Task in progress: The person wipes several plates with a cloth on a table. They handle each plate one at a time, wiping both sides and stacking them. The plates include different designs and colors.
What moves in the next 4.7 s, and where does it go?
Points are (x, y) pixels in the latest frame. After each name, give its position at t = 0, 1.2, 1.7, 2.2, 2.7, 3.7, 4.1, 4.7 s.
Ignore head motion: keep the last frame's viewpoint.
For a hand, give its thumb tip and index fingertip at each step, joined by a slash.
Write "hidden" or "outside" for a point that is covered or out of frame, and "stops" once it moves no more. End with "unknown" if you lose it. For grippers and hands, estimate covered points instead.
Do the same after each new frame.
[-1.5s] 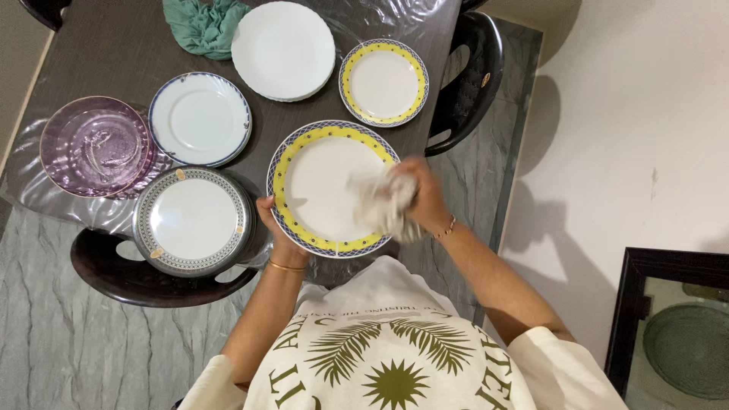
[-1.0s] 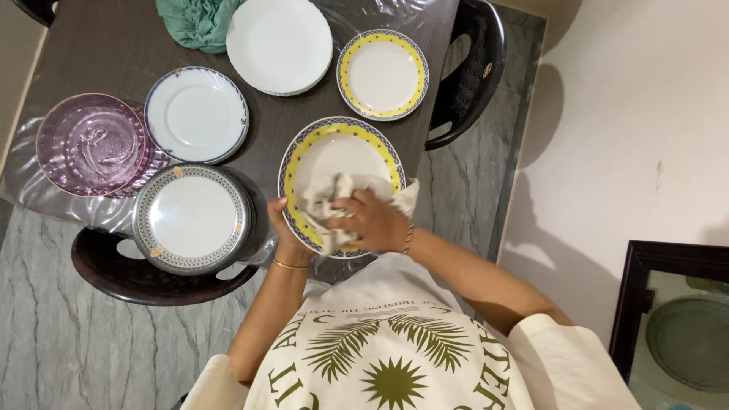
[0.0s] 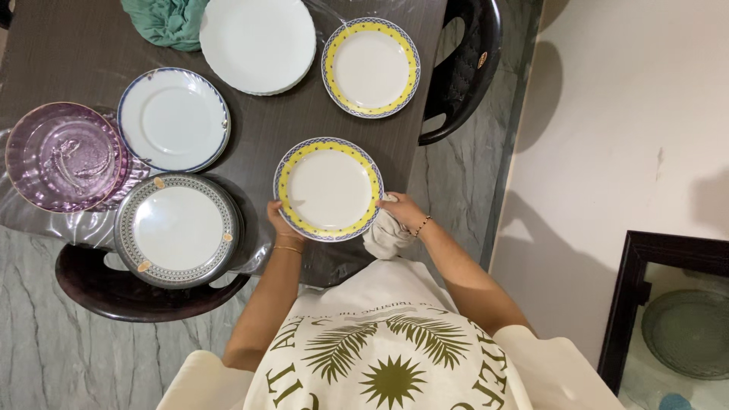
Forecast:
off-white wiping cloth: (385, 233) (392, 238) (412, 218) (424, 131) (380, 98) (387, 213) (361, 173) (363, 170)
yellow-rimmed plate: (370, 67) (370, 67) (370, 70) (359, 79) (341, 153) (304, 185) (318, 189) (321, 193)
left hand: (280, 200)/(300, 184) (363, 145)/(365, 123) (366, 133)/(372, 116) (335, 87)/(336, 81) (298, 154)/(310, 146) (231, 166)/(246, 136) (256, 185)/(286, 166) (260, 189)/(293, 176)
right hand: (378, 203)/(378, 200) (383, 254)/(399, 218) (413, 218)/(421, 203) (428, 136)/(435, 122) (363, 91)/(390, 73) (359, 222)/(352, 193) (350, 198)/(351, 152) (357, 186)/(346, 164)

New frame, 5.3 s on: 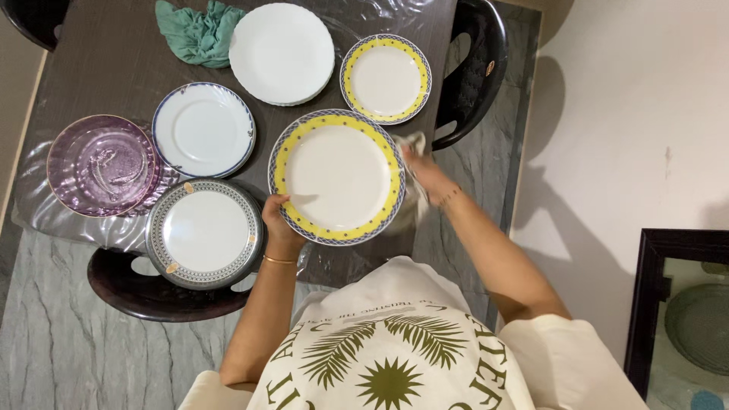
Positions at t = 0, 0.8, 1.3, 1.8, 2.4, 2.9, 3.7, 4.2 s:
off-white wiping cloth: (415, 171) (395, 237) (400, 231) (442, 231) (383, 94) (395, 73) (416, 77) (429, 82)
yellow-rimmed plate: (337, 177) (352, 190) (351, 189) (351, 193) (355, 178) (355, 178) (355, 178) hidden
yellow-rimmed plate: (385, 79) (385, 79) (385, 79) (385, 79) (385, 79) (377, 71) (354, 91) (356, 175)
left hand: (283, 193)/(305, 175) (316, 188)/(303, 184) (322, 189)/(303, 182) (323, 191)/(304, 182) (343, 164)/(334, 151) (354, 105)/(347, 95) (321, 136)/(324, 136) (320, 194)/(318, 192)
right hand: (405, 146)/(399, 156) (390, 199)/(403, 187) (386, 198)/(404, 182) (440, 217)/(448, 209) (374, 120)/(381, 96) (387, 107)/(384, 88) (423, 97)/(415, 89) (390, 170)/(391, 151)

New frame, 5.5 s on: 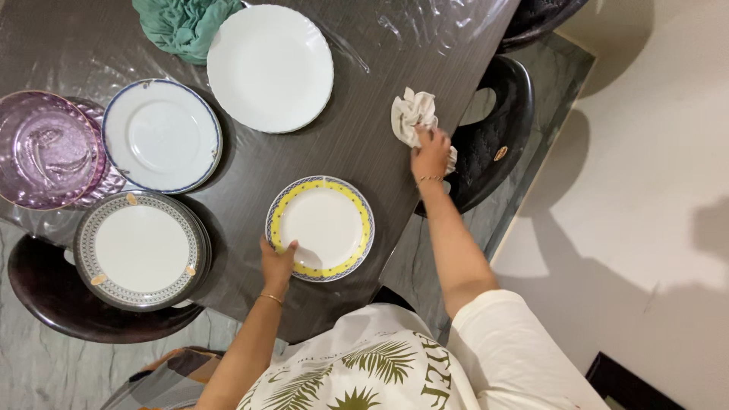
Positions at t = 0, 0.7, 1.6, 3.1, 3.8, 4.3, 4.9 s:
off-white wiping cloth: (417, 120) (456, 146) (422, 206) (268, 236) (279, 246) (315, 221) hidden
yellow-rimmed plate: (320, 228) (409, 122) (372, 124) stops
white scalloped plate: (270, 68) (270, 68) (295, 161) (318, 243) (308, 249) (324, 277) (283, 324)
left hand: (297, 242)/(272, 233) (361, 131)/(348, 132) (301, 205)/(307, 189) (278, 263)/(268, 243) (268, 265)/(265, 244) (289, 257)/(292, 261) (236, 264)/(247, 261)
right hand: (414, 149)/(417, 127) (475, 171)/(476, 155) (446, 221)/(443, 207) (280, 268)/(270, 246) (292, 281)/(277, 267) (294, 246)/(284, 228) (306, 285)/(292, 272)

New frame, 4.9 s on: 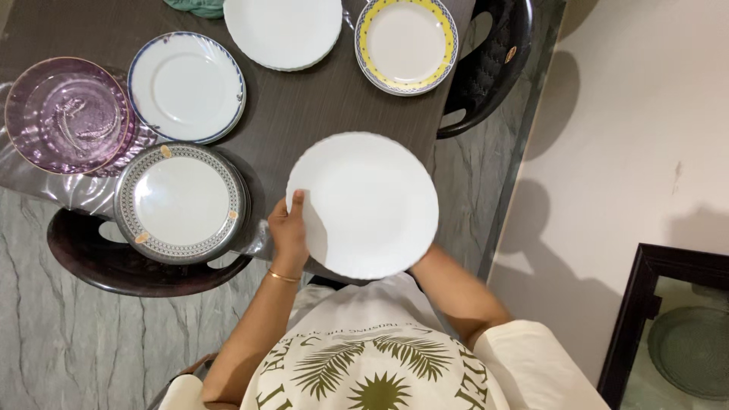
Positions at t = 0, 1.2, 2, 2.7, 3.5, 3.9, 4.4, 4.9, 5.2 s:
off-white wiping cloth: hidden (493, 224) (401, 208) (381, 152) (351, 143) (375, 179) (423, 195) (470, 210) (514, 227)
white scalloped plate: (362, 205) (348, 174) (337, 176) stops
white scalloped plate: (282, 23) (282, 23) (290, 20) (273, 80) (337, 202) (313, 201) (369, 206) (309, 175) (330, 186)
left hand: (299, 192)/(306, 195) (306, 185)/(298, 195) (293, 70)/(266, 85) (245, 112)/(233, 104) (268, 207)/(296, 194) (233, 216)/(269, 193) (284, 212)/(283, 191) (246, 191)/(251, 179) (279, 194)/(281, 188)
right hand: (370, 192)/(355, 185) (488, 185)/(482, 169) (397, 186)/(388, 171) (390, 105)/(377, 97) (336, 174)/(342, 134) (361, 220)/(355, 192) (362, 188)/(352, 168) (483, 207)/(484, 188) (519, 218)/(526, 199)

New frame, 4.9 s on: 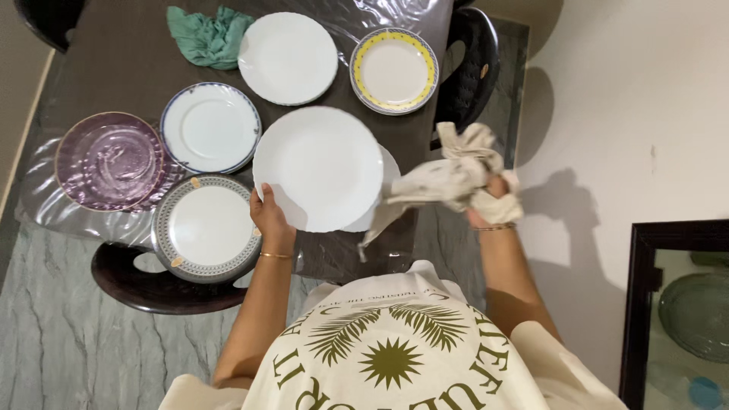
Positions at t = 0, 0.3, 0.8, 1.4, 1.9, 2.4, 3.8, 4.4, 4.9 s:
off-white wiping cloth: (461, 174) (503, 181) (478, 180) (421, 170) (420, 166) (410, 163) (412, 125) (369, 129) (342, 152)
white scalloped plate: (318, 169) (338, 187) (348, 187) (360, 199) stops
white scalloped plate: (288, 58) (288, 58) (288, 58) (288, 58) (288, 58) (299, 56) (340, 130) (344, 164) (362, 168)
left hand: (265, 185)/(268, 177) (293, 197)/(295, 192) (309, 193)/(302, 190) (328, 185)/(307, 177) (320, 115)/(318, 96) (320, 96)/(321, 84) (267, 145)/(285, 142) (291, 165)/(313, 149) (309, 172)/(324, 164)
right hand: (472, 168)/(470, 153) (506, 173)/(508, 155) (484, 169)/(485, 152) (422, 170)/(420, 154) (416, 166)/(414, 150) (409, 158)/(405, 141) (408, 127)/(408, 102) (375, 147)/(377, 98) (325, 194)/(328, 143)

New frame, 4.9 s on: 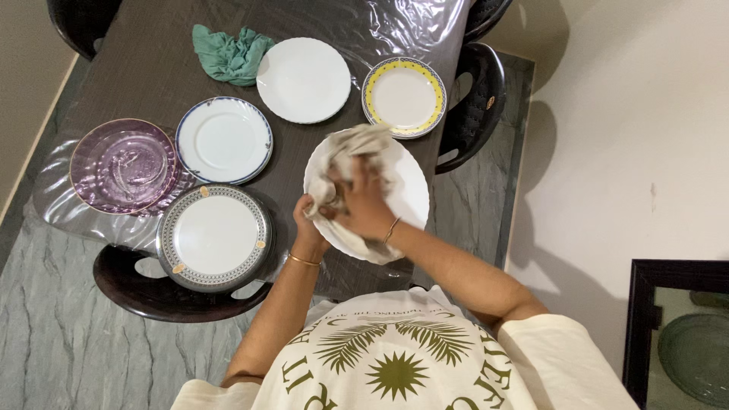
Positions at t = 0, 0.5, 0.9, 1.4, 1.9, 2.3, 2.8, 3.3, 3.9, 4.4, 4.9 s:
off-white wiping cloth: (347, 177) (356, 144) (369, 169) (414, 244) (394, 263) (399, 266) (432, 257) (414, 192) (408, 194) (343, 136) (306, 171)
white scalloped plate: (366, 194) (368, 206) (353, 204) (333, 195) (358, 201) (362, 203) (368, 192) stops
white scalloped plate: (303, 80) (303, 80) (303, 80) (303, 80) (303, 80) (303, 80) (303, 80) (303, 80) (309, 88) (343, 129) (321, 153)
left hand: (313, 193)/(328, 186) (312, 195)/(334, 186) (299, 202)/(320, 189) (280, 199)/(299, 190) (311, 202)/(320, 202) (323, 210)/(314, 223) (323, 185)/(309, 188) (323, 136)/(322, 118) (322, 133)/(332, 118) (294, 159)/(316, 171) (253, 182)/(283, 157)
right hand: (327, 217)/(334, 168) (344, 181)/(349, 157) (373, 199)/(380, 162) (412, 229)/(410, 229) (393, 230)/(389, 232) (397, 229)/(404, 239) (413, 240)/(417, 241) (433, 178)/(412, 174) (433, 172)/(409, 172) (316, 178)/(318, 149) (312, 224)/(310, 204)

